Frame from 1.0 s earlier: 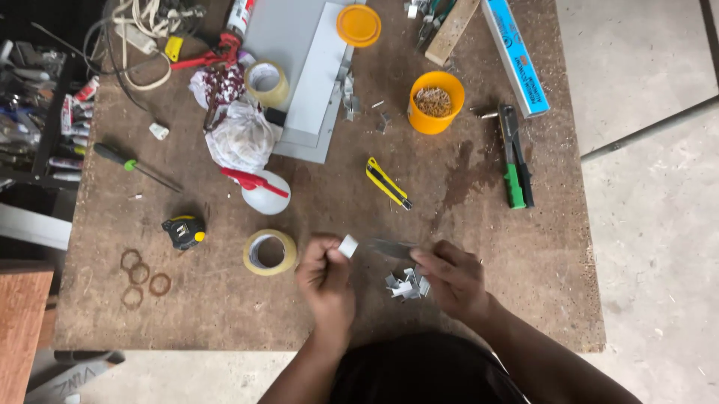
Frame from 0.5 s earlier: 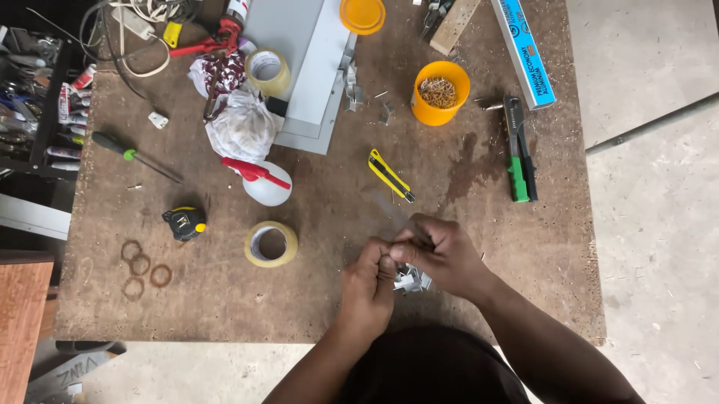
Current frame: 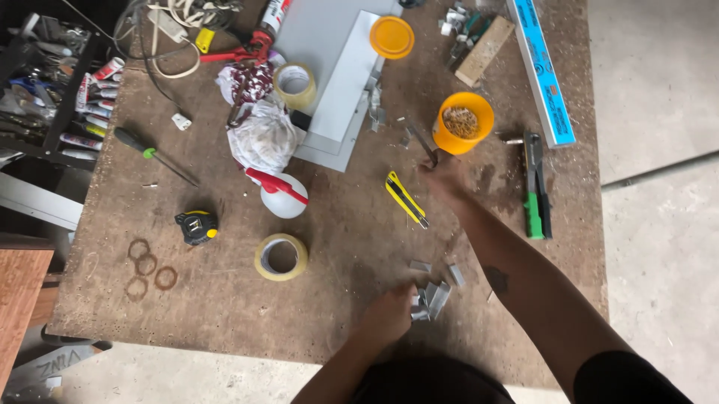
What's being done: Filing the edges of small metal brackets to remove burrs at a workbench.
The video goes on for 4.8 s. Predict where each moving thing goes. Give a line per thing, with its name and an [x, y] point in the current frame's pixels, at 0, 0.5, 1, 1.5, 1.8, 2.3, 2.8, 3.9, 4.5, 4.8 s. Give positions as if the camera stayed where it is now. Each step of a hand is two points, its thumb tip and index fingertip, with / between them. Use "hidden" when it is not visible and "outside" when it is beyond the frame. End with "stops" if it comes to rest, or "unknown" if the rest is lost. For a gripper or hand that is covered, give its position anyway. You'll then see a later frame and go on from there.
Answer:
flat metal file: [421, 141] [401, 123] [411, 178] [452, 234] [454, 241] [458, 241] [437, 270] [465, 271] [475, 284] [439, 230]
small aluminum angle bracket: [415, 300] [415, 280] stops
small aluminum angle bracket: [404, 138] [404, 132] [394, 199] [433, 278] [471, 324] [490, 343] [449, 316] [502, 377] [447, 348] [465, 360]
left hand: [405, 307]/[416, 298] [414, 291]/[412, 283] [371, 221]/[396, 222] [397, 252]/[412, 260] [433, 302]/[437, 290] [441, 309]/[440, 311] [404, 287]/[411, 293] [425, 316]/[430, 323] [393, 307]/[391, 313] [426, 306]/[425, 320]
right hand: [419, 167]/[425, 161] [399, 137]/[403, 137] [401, 203]/[407, 201] [436, 278]/[442, 278] [450, 301]/[455, 304] [453, 306]/[452, 307] [460, 286]/[454, 273] [485, 298]/[484, 281] [496, 308]/[497, 293] [458, 276]/[439, 226]

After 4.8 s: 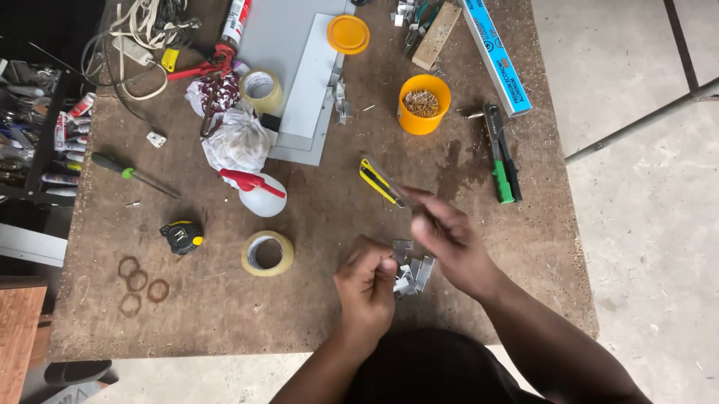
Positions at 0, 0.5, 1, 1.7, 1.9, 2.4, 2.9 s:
flat metal file: [395, 189] [481, 234] [474, 221] [441, 206] [444, 209] [441, 215] [441, 215]
small aluminum angle bracket: [392, 259] [396, 262] [388, 222] [354, 226] [330, 234] [322, 264] [342, 262]
left hand: [388, 255]/[392, 270] [389, 266]/[399, 267] [380, 233]/[391, 240] [347, 234]/[357, 242] [325, 243]/[329, 257] [313, 268]/[316, 276] [332, 259]/[337, 278]
right hand: [415, 224]/[396, 187] [415, 265]/[413, 259] [403, 235]/[401, 236] [447, 219]/[452, 222] [451, 224]/[456, 215] [479, 160]/[508, 149] [448, 65]/[447, 64]

